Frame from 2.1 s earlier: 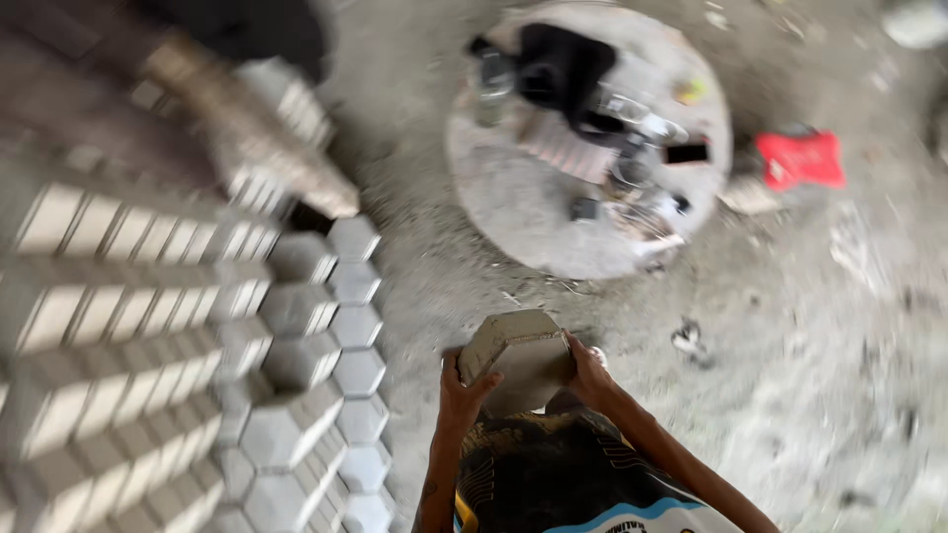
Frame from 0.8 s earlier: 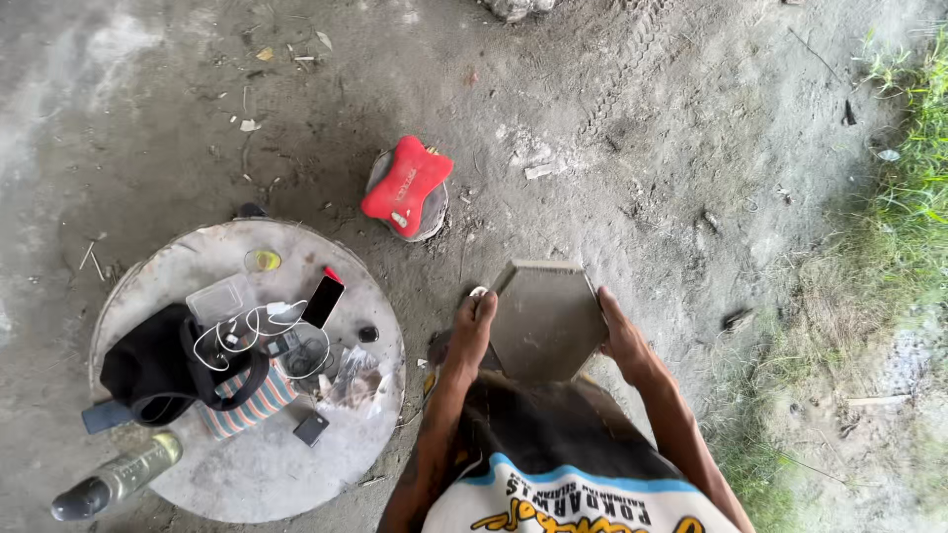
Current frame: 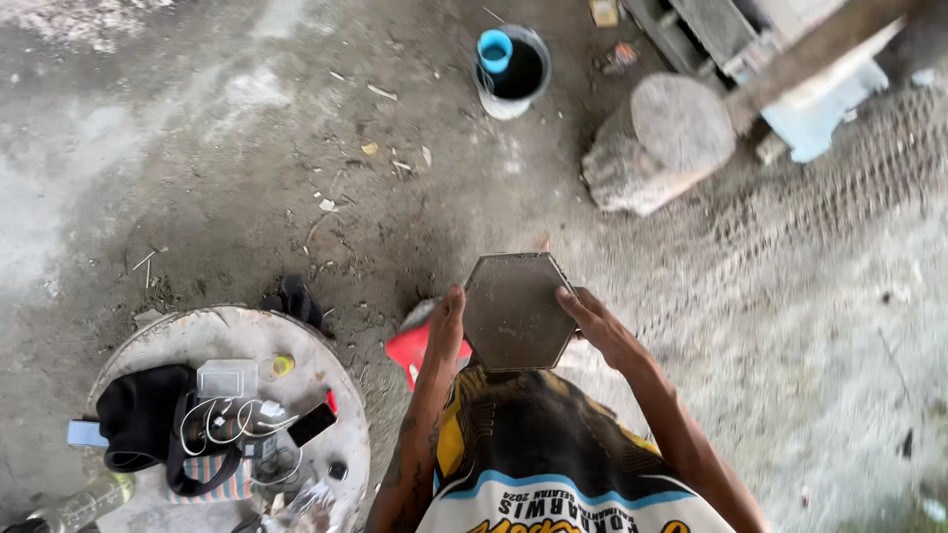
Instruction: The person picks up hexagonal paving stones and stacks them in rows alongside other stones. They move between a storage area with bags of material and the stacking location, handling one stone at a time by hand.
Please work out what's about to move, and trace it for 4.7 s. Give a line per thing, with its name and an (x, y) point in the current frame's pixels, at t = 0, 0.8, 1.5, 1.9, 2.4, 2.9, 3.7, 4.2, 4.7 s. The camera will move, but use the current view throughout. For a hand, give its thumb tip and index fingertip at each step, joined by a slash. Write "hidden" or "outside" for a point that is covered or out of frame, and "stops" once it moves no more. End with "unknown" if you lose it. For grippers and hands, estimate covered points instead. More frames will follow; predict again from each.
grey hexagonal paving stone: (517, 311) outside outside outside outside outside outside outside outside
left hand: (458, 290)/(462, 304) outside outside outside outside outside outside outside outside
right hand: (572, 293)/(569, 300) outside outside outside outside outside outside outside outside

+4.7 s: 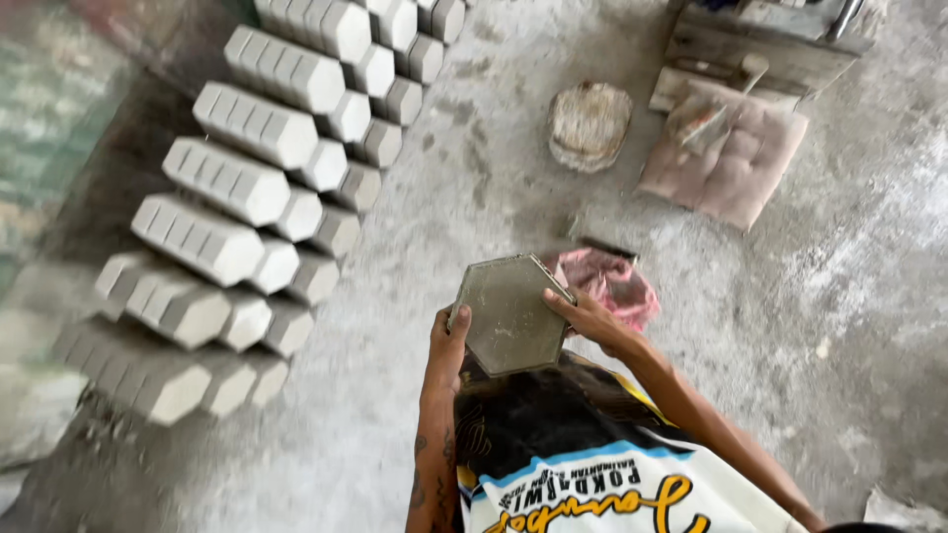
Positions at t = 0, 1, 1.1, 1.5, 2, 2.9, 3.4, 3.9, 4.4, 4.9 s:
grey hexagonal paving stone: (511, 314) outside outside outside outside outside outside outside outside outside
left hand: (466, 305)/(463, 306) outside outside outside outside outside outside outside outside outside
right hand: (547, 292)/(557, 307) outside outside outside outside outside outside outside outside outside

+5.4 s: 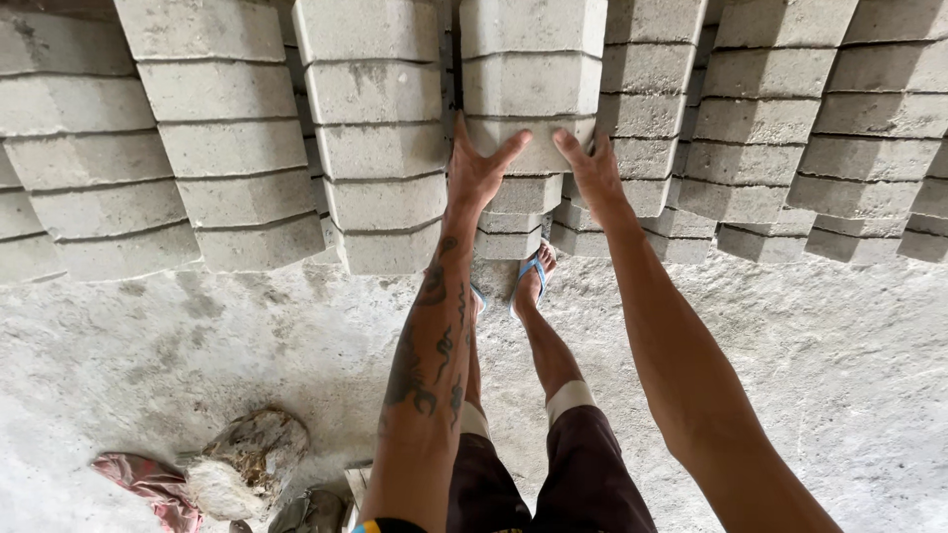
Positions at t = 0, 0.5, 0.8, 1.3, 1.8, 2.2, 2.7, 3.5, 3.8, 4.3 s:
left hand: (528, 135)/(460, 111) (519, 301)/(484, 294) (448, 430)/(441, 410) outside outside outside outside outside outside outside
right hand: (549, 125)/(577, 126) (540, 285)/(542, 293) (511, 417)/(518, 406) outside outside outside outside outside outside outside

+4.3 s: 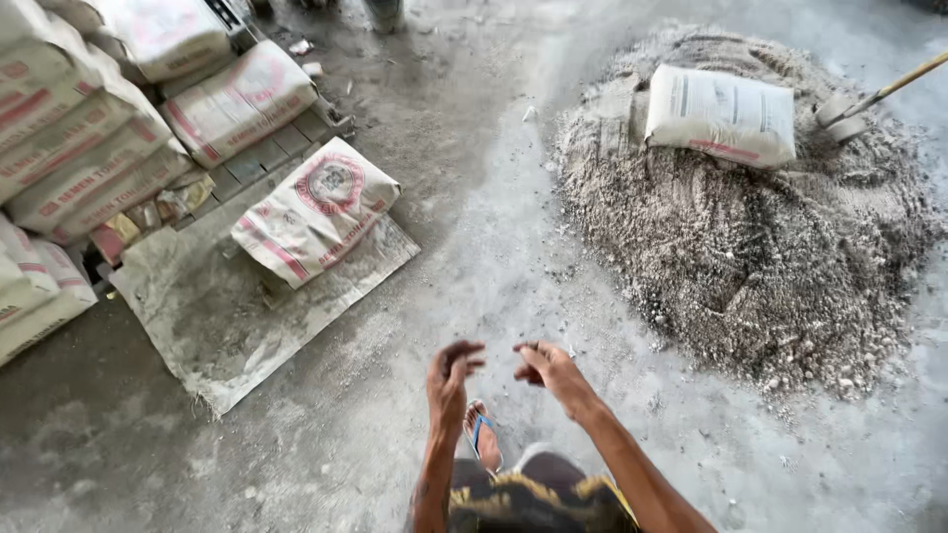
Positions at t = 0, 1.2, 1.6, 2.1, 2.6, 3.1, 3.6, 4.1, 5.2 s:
left hand: (464, 353)/(470, 340) outside outside outside outside outside outside outside outside
right hand: (524, 347)/(516, 344) outside outside outside outside outside outside outside outside

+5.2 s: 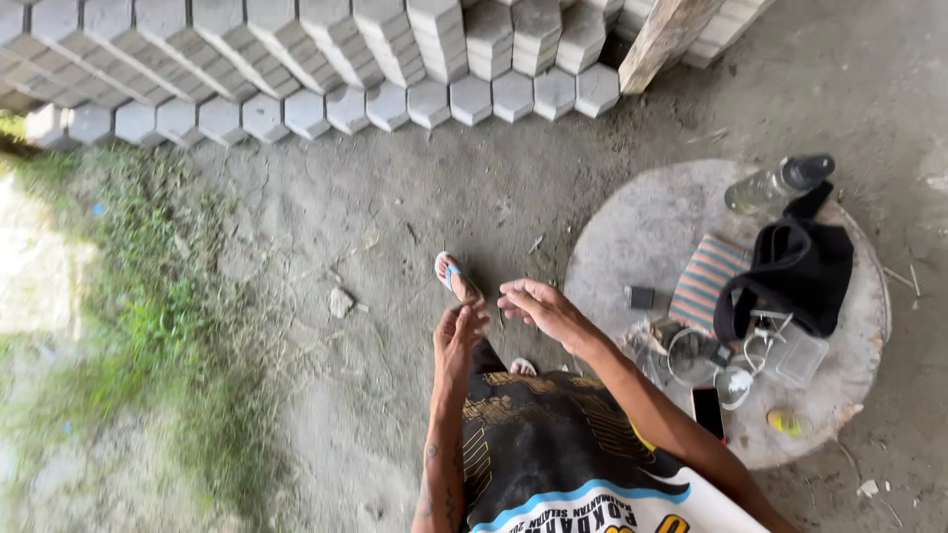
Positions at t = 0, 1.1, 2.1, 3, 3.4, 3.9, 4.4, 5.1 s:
grey hexagonal paving stone: (536, 21) (536, 21) (544, 40) outside outside (516, 209) (524, 474) outside
left hand: (466, 304)/(475, 297) (540, 40)/(537, 54) (528, 25)/(520, 55) outside outside (564, 162)/(544, 173) (590, 463)/(571, 426) outside
right hand: (508, 290)/(499, 290) (566, 10)/(568, 24) (564, 18)/(566, 48) outside outside (547, 249)/(545, 269) outside/(538, 497) outside

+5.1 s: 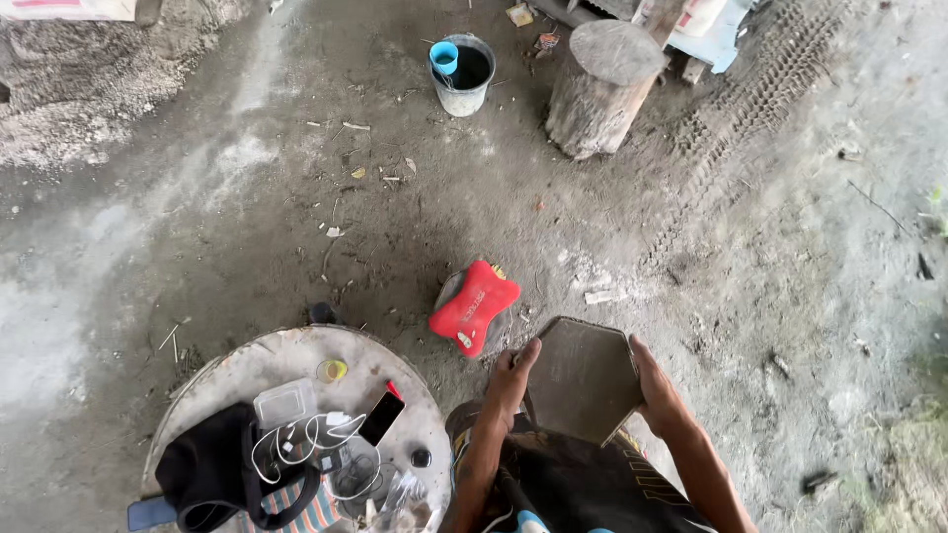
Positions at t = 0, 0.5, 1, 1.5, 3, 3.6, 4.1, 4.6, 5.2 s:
grey hexagonal paving stone: (582, 379) (558, 93) outside outside outside outside outside outside outside
left hand: (536, 342)/(531, 364) (514, 134)/(513, 168) outside outside outside outside outside outside outside
right hand: (615, 385)/(628, 334) (576, 73)/(576, 111) outside outside outside outside outside outside outside

